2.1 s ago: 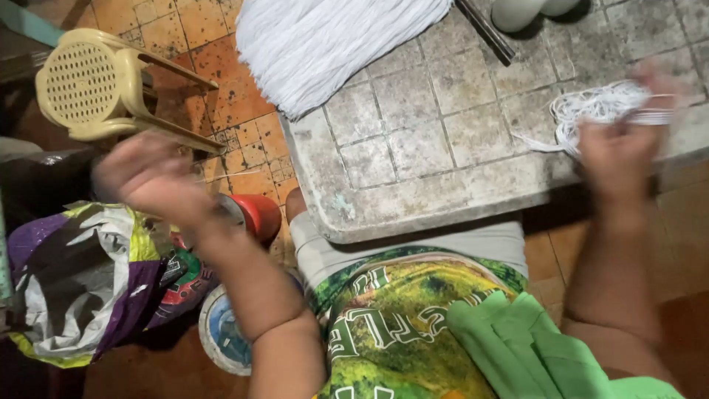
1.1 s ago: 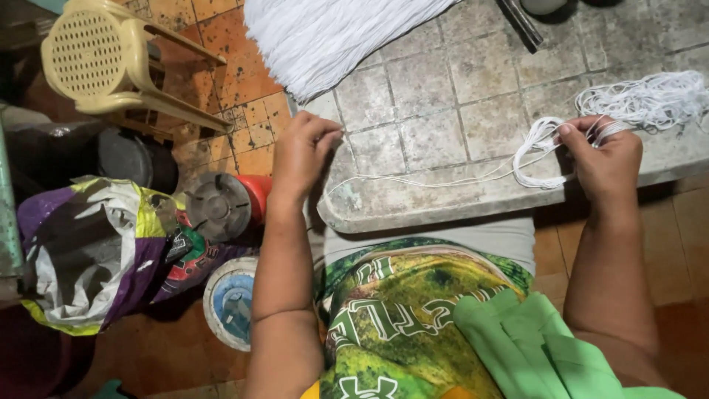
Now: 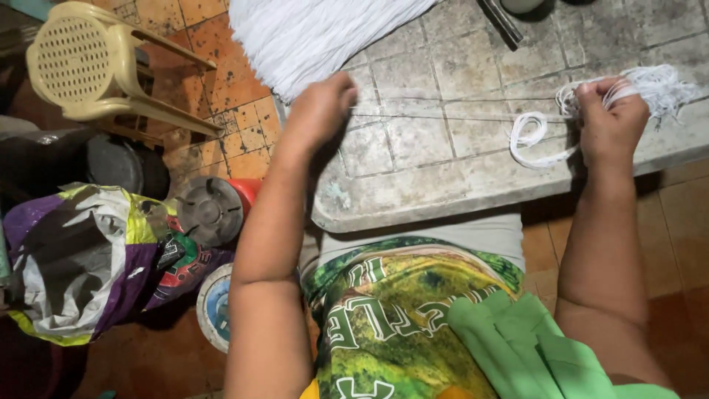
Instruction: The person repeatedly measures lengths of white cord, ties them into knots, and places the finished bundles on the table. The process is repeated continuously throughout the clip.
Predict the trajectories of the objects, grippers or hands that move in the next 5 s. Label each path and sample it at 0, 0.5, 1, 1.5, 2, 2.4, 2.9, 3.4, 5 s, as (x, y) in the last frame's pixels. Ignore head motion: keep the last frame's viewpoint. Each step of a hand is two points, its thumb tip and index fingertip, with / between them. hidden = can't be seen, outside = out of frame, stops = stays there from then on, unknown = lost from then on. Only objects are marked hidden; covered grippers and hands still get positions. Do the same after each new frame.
tangled pile of white cord: (651, 89) (651, 89) (651, 89) (651, 89) (651, 89) (651, 89) (651, 89) (651, 89) (623, 89)
looped bundle of white cords: (548, 135) (543, 137) (537, 135) (535, 138) (548, 146) (495, 155) (502, 143) (498, 144) (684, 100)
left hand: (357, 94)/(361, 107) (371, 98)/(363, 98) (312, 127)/(310, 133) (320, 130)/(314, 133) (325, 124)/(309, 120) (452, 165)/(460, 121) (449, 167)/(447, 158) (427, 142)/(427, 142) (395, 136)/(398, 128)
right hand: (585, 84)/(590, 96) (579, 85)/(581, 94) (553, 92)/(556, 96) (544, 97)/(548, 100) (634, 97)/(643, 99) (436, 155)/(428, 151) (446, 146)/(432, 160) (435, 144)/(440, 140) (640, 106)/(687, 83)

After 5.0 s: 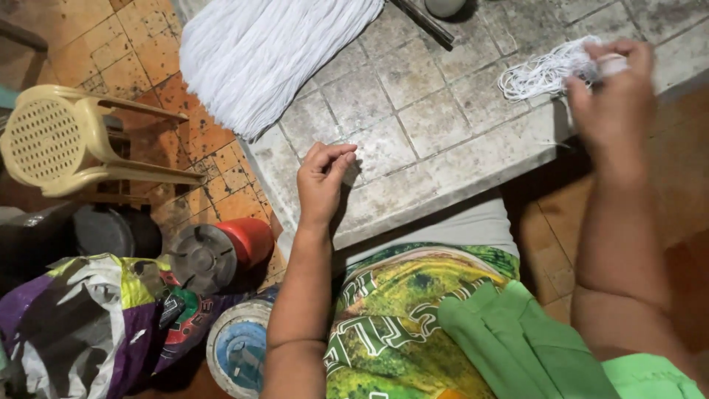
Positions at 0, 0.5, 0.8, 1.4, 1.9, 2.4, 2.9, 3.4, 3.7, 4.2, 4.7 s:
tangled pile of white cord: (551, 70) (411, 136) (405, 139) (517, 67) (538, 51) stops
looped bundle of white cords: (607, 69) (466, 123) (459, 128) (524, 145) (438, 125) (412, 145) (415, 146) (428, 164) (458, 172) (514, 158) (514, 161)
left hand: (351, 154)/(352, 146) (354, 152)/(352, 142) (361, 157)/(358, 147) (178, 172)/(181, 183) (312, 162)/(307, 158) (373, 158)/(370, 153) (351, 159)/(356, 162) (379, 163)/(377, 150) (369, 149)/(372, 156) (284, 138)/(279, 132) (363, 107)/(361, 110)
right hand: (571, 81)/(604, 53) (426, 136)/(427, 128) (415, 141)/(417, 132) (546, 64)/(547, 45) (404, 143)/(398, 129) (374, 164)/(374, 155) (378, 166)/(381, 161) (408, 160)/(410, 164) (459, 119)/(455, 126) (548, 79)/(549, 83) (550, 84)/(547, 88)

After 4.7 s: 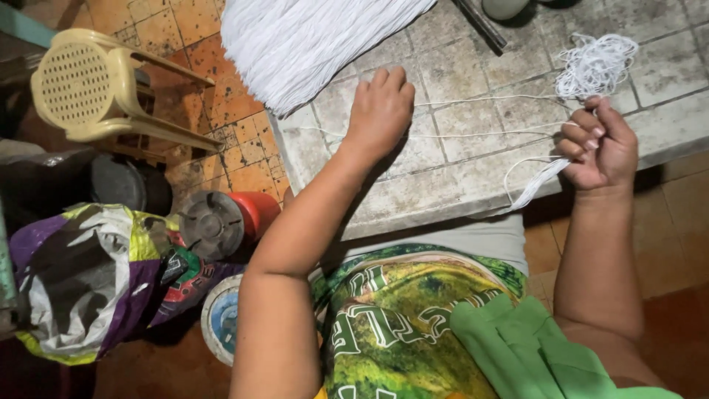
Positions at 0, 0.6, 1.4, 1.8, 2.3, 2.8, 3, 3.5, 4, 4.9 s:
looped bundle of white cords: (545, 177) (541, 181) (541, 180) (615, 127) (476, 153) (451, 159) (468, 154) (473, 155) (447, 184) (585, 166)
left hand: (400, 98)/(398, 101) (311, 120)/(309, 129) (306, 125)/(288, 123) (302, 116)/(311, 108) (429, 152)/(430, 138) (420, 142)/(420, 134) (420, 148)/(420, 138) (424, 157)/(422, 150) (439, 164)/(439, 156) (424, 161)/(425, 155)
right hand: (600, 103)/(596, 107) (571, 115)/(576, 123) (570, 117)/(569, 133) (584, 104)/(588, 100) (434, 145)/(435, 142) (428, 145)/(424, 147) (432, 152)/(433, 149) (431, 157)/(435, 149) (433, 222)/(428, 209) (608, 87)/(669, 38)

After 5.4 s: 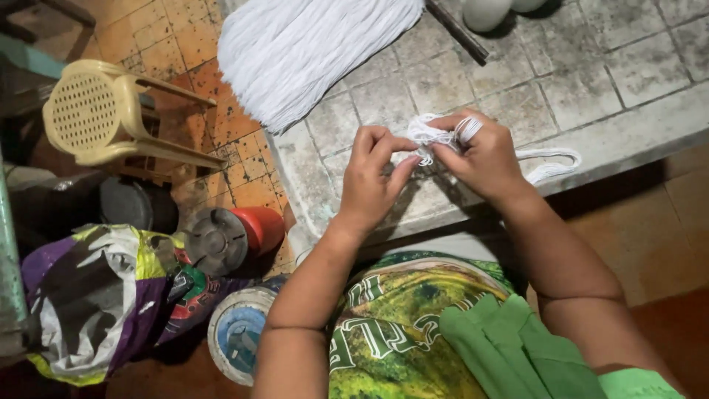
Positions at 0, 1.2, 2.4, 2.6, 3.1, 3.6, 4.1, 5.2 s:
tangled pile of white cord: (427, 135) (566, 75) stops
looped bundle of white cords: (537, 161) (530, 149) (521, 153) (521, 152) (536, 162) (500, 162) (494, 167) (495, 160)
left hand: (417, 156)/(412, 146) (321, 152)/(323, 147) (320, 153)/(314, 155) (314, 137)/(308, 143) (317, 127)/(308, 126) (432, 154)/(438, 124) (426, 174)/(427, 163) (421, 162)/(419, 154)
right hand: (432, 144)/(431, 125) (443, 140)/(440, 111) (538, 99)/(540, 107) (534, 102)/(537, 108) (612, 111)/(602, 113) (429, 160)/(431, 155) (426, 155)/(433, 167) (436, 148)/(437, 150)

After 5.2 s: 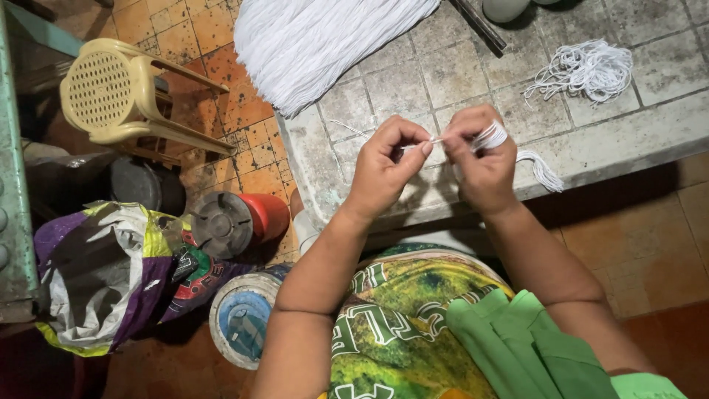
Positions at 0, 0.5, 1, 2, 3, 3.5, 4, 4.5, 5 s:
tangled pile of white cord: (587, 70) (587, 70) (575, 64) (433, 136) (538, 75) (578, 71) (567, 73) stops
looped bundle of white cords: (507, 146) (515, 163) (580, 149) (522, 135) (538, 135) (557, 131) (508, 139) (503, 144) (490, 119)
left hand: (432, 146)/(431, 138) (437, 152)/(437, 133) (404, 141)/(408, 132) (412, 145)/(408, 138) (161, 158)/(167, 153) unknown
right hand: (448, 133)/(449, 135) (512, 185)/(503, 190) (564, 80)/(606, 50) (441, 138)/(446, 124) (560, 63)/(563, 66) (609, 56)/(617, 54) (422, 156)/(426, 125) (505, 99)/(507, 101) (458, 119)/(459, 119)

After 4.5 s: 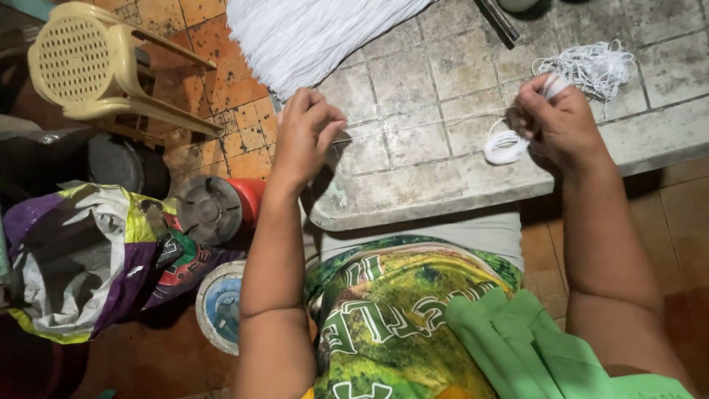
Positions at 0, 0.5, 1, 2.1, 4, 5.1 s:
looped bundle of white cords: (512, 142) (502, 115) (515, 129) (521, 142) (532, 156) (514, 173)
left hand: (347, 123)/(343, 123) (398, 123)/(403, 109) (418, 132)/(413, 127) (318, 127)/(314, 132) (403, 125)/(414, 104) (447, 156)/(447, 147)
right hand: (518, 94)/(520, 97) (468, 114)/(469, 113) (465, 118)/(467, 118) (587, 55)/(579, 74) (455, 149)/(467, 140) (450, 130)/(435, 139)

